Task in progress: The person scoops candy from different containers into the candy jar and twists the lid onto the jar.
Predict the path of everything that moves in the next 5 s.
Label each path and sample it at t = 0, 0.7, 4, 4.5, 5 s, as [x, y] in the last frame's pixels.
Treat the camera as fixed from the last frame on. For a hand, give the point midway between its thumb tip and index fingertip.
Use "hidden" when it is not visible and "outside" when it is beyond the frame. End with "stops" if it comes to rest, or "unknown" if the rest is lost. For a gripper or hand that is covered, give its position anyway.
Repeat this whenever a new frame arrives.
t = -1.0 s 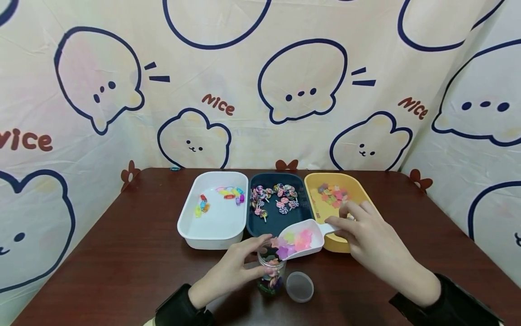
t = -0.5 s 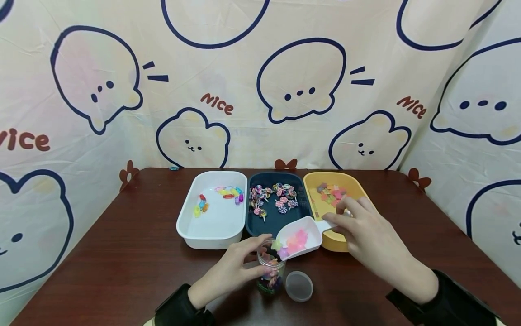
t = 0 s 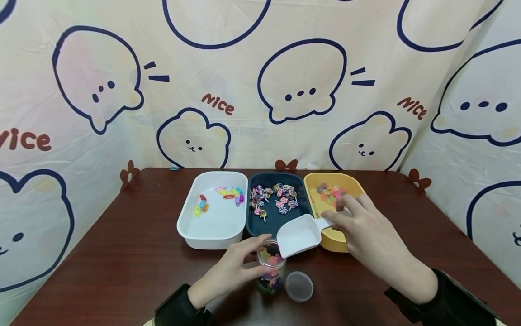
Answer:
white plastic scoop: [303, 235] [305, 222] [268, 199] [268, 196] [273, 190]
left hand: [281, 251] [274, 241] [263, 228] stops
right hand: [341, 226] [342, 218] [290, 213] [289, 213] unknown

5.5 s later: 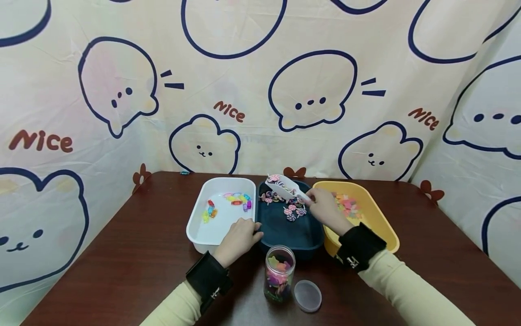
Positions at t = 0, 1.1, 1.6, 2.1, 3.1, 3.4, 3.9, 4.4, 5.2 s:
white plastic scoop: [287, 189] [325, 227] [314, 248] [312, 243] [305, 241] [302, 242] [310, 236] [303, 244] [266, 212]
scoopful of swirl lollipop candies: [281, 184] [317, 223] [308, 249] [300, 249] [296, 249] [287, 253] [279, 261] stops
left hand: [270, 237] [268, 223] [288, 256] [288, 255] [288, 255] [288, 256] [288, 256] [287, 255] [224, 225]
right hand: [314, 202] [361, 229] [353, 244] [351, 237] [344, 233] [343, 233] [349, 228] [344, 234] [294, 200]

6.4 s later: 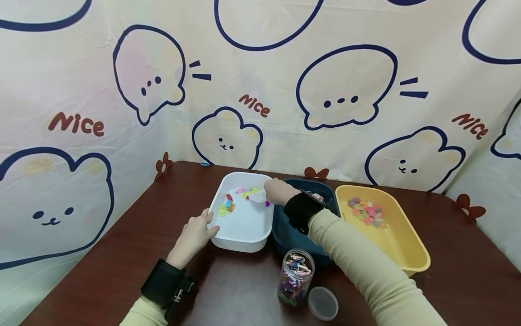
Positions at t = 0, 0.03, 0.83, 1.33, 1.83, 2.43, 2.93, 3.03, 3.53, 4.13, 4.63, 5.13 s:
white plastic scoop: [258, 196] [258, 196] [247, 197] [241, 198] [240, 198] [257, 182] [301, 206] [313, 217] [326, 250] [335, 247] [333, 248] [339, 245]
scoopful of translucent colorful candies: [246, 192] [246, 192] [237, 195] [233, 197] [231, 196] [245, 179] [290, 204] [301, 217] [314, 256] [322, 256] [307, 259] [302, 262]
left hand: [224, 221] [224, 221] [224, 220] [224, 220] [224, 221] [224, 221] [228, 216] [234, 215] [303, 258] [307, 261] stops

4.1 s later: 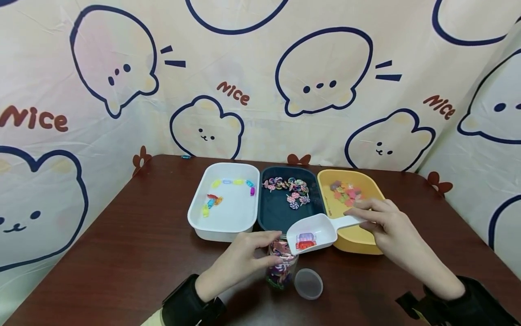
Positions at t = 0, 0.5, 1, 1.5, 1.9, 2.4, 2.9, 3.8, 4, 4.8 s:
white plastic scoop: [316, 232] [316, 235] [322, 231] [332, 230] [330, 217] [298, 235] [294, 234] stops
round translucent jar lid: [309, 283] [309, 283] [309, 283] [309, 283] [309, 283] [309, 283] [309, 283] [319, 239] [297, 241] [287, 243]
scoopful of translucent colorful candies: [305, 241] [291, 245] [286, 248] [286, 248] [286, 248] [286, 248] [286, 248] [286, 248] hidden hidden
right hand: [362, 222] [359, 218] [365, 215] [373, 213] [370, 215] [329, 232] [329, 236] [320, 239] [301, 243] [293, 251]

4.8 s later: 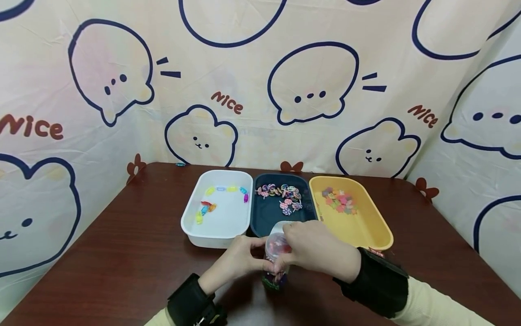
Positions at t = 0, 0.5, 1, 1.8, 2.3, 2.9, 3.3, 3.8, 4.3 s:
right hand: [285, 254] [280, 248] [278, 253] [277, 257] [278, 246] [276, 251] [279, 250] [284, 244] [279, 248]

